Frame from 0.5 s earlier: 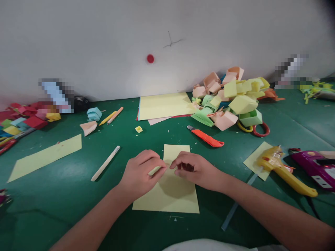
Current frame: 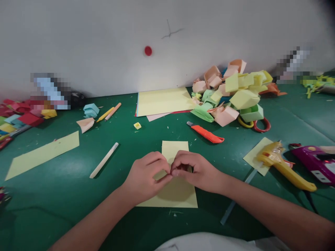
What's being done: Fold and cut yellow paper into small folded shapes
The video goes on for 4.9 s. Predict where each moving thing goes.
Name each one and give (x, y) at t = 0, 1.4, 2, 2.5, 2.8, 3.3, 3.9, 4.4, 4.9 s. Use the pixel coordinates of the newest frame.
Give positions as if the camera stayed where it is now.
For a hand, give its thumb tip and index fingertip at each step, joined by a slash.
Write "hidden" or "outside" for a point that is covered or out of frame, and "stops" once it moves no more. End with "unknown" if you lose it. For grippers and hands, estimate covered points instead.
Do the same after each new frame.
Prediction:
left hand: (171, 170)/(167, 175) (174, 171)/(173, 174) (173, 170)/(173, 175) (173, 171)/(172, 174) (173, 170)/(173, 174) (172, 170)/(172, 174) (172, 170)/(173, 173) (163, 157)/(163, 158) (160, 153)/(161, 145)
right hand: (173, 173)/(173, 175) (300, 133)/(297, 134) (283, 136)/(280, 137) (280, 135)/(280, 137) (286, 132)/(279, 137) (313, 142)/(303, 141) (265, 169)/(262, 170) (189, 186)/(185, 185) (184, 166)/(179, 150)

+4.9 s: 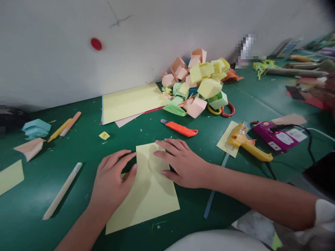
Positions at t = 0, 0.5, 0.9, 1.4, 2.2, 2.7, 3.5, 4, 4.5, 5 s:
L-shaped yellow paper sheet: (148, 188) (148, 187) (148, 187) (148, 187) (147, 191) (145, 198) (145, 199) (145, 200) (145, 201) (148, 202)
left hand: (134, 164)/(135, 154) (135, 165)/(138, 156) (135, 165)/(138, 156) (135, 164)/(133, 148) (137, 168)/(138, 158) (136, 171)/(143, 172) (142, 183)/(146, 171) (137, 182)/(148, 175) (137, 181)/(147, 176) (136, 179)/(146, 171)
right hand: (163, 172)/(155, 155) (162, 173)/(155, 155) (162, 173)/(155, 156) (163, 172)/(156, 154) (164, 170)/(150, 151) (165, 166)/(158, 134) (173, 174)/(156, 181) (174, 185)/(160, 192) (175, 202)/(164, 194) (173, 185)/(156, 183)

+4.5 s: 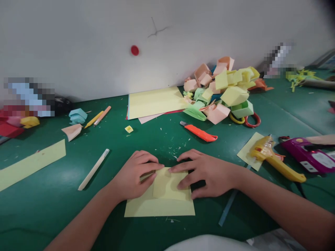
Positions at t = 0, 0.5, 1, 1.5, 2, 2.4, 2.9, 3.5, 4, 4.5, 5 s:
L-shaped yellow paper sheet: (161, 192) (164, 193) (180, 186) (180, 188) stops
left hand: (155, 172)/(164, 170) (155, 170)/(164, 165) (160, 171)/(161, 145) (160, 168)/(168, 153) (162, 171)/(169, 154) (162, 170)/(168, 152) (162, 171)/(168, 156) stops
right hand: (190, 199)/(179, 190) (189, 183)/(173, 177) (186, 150)/(182, 150) (181, 168)/(167, 157) (186, 165)/(168, 160) (185, 167)/(170, 165) (185, 171)/(171, 169) (185, 173)/(171, 171) (185, 175)/(170, 171) stops

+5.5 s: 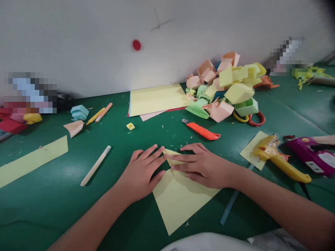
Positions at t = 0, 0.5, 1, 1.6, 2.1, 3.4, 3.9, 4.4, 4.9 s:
left hand: (163, 170)/(168, 156) (164, 171)/(168, 158) (164, 172)/(169, 157) (163, 171)/(169, 156) (163, 171)/(169, 156) (165, 176)/(173, 157) (166, 175)/(173, 156) (167, 175)/(174, 156) (167, 176)/(170, 149)
right hand: (187, 174)/(173, 169) (191, 172)/(182, 173) (190, 165)/(177, 157) (181, 178)/(167, 154) (191, 181)/(176, 159) (191, 192)/(177, 165) (194, 189)/(179, 166) (186, 176)/(174, 156) (190, 149)/(179, 143)

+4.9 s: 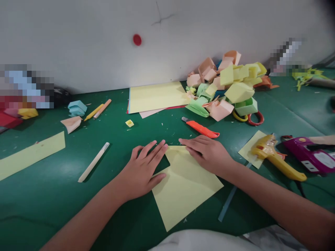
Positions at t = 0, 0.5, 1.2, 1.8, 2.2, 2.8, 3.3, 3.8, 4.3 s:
left hand: (166, 173)/(169, 147) (165, 173)/(170, 151) (166, 173)/(170, 152) (166, 173)/(170, 153) (166, 173)/(170, 152) (166, 173)/(171, 153) (166, 172)/(171, 155) stops
right hand: (188, 147)/(178, 141) (191, 156)/(172, 154) (185, 170)/(171, 161) (186, 169)/(171, 161) (186, 170)/(172, 160) (187, 170)/(172, 162) (189, 170)/(173, 168) (190, 172)/(173, 169) unknown

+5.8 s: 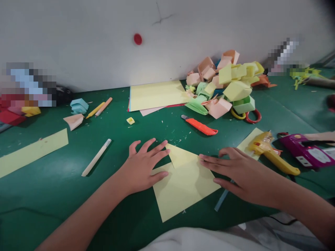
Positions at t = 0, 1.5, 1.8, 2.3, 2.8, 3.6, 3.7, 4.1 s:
L-shaped yellow paper sheet: (182, 179) (176, 174) (184, 162) (184, 157) stops
orange utility knife: (200, 125) (200, 125) (200, 125) hidden hidden (198, 118) (199, 116) (202, 105)
left hand: (168, 172)/(169, 153) (159, 160)/(168, 159) (158, 159)/(166, 158) (157, 162)/(167, 160) (160, 160)/(168, 153) (158, 159)/(168, 151) (158, 160)/(168, 151) (164, 153)/(167, 150)
right hand: (215, 178)/(199, 162) (181, 175)/(172, 166) (184, 163)/(176, 157) (186, 165)/(175, 157) (186, 166)/(175, 160) (206, 126)/(198, 115) (207, 124)/(200, 115) (207, 112)/(205, 110)

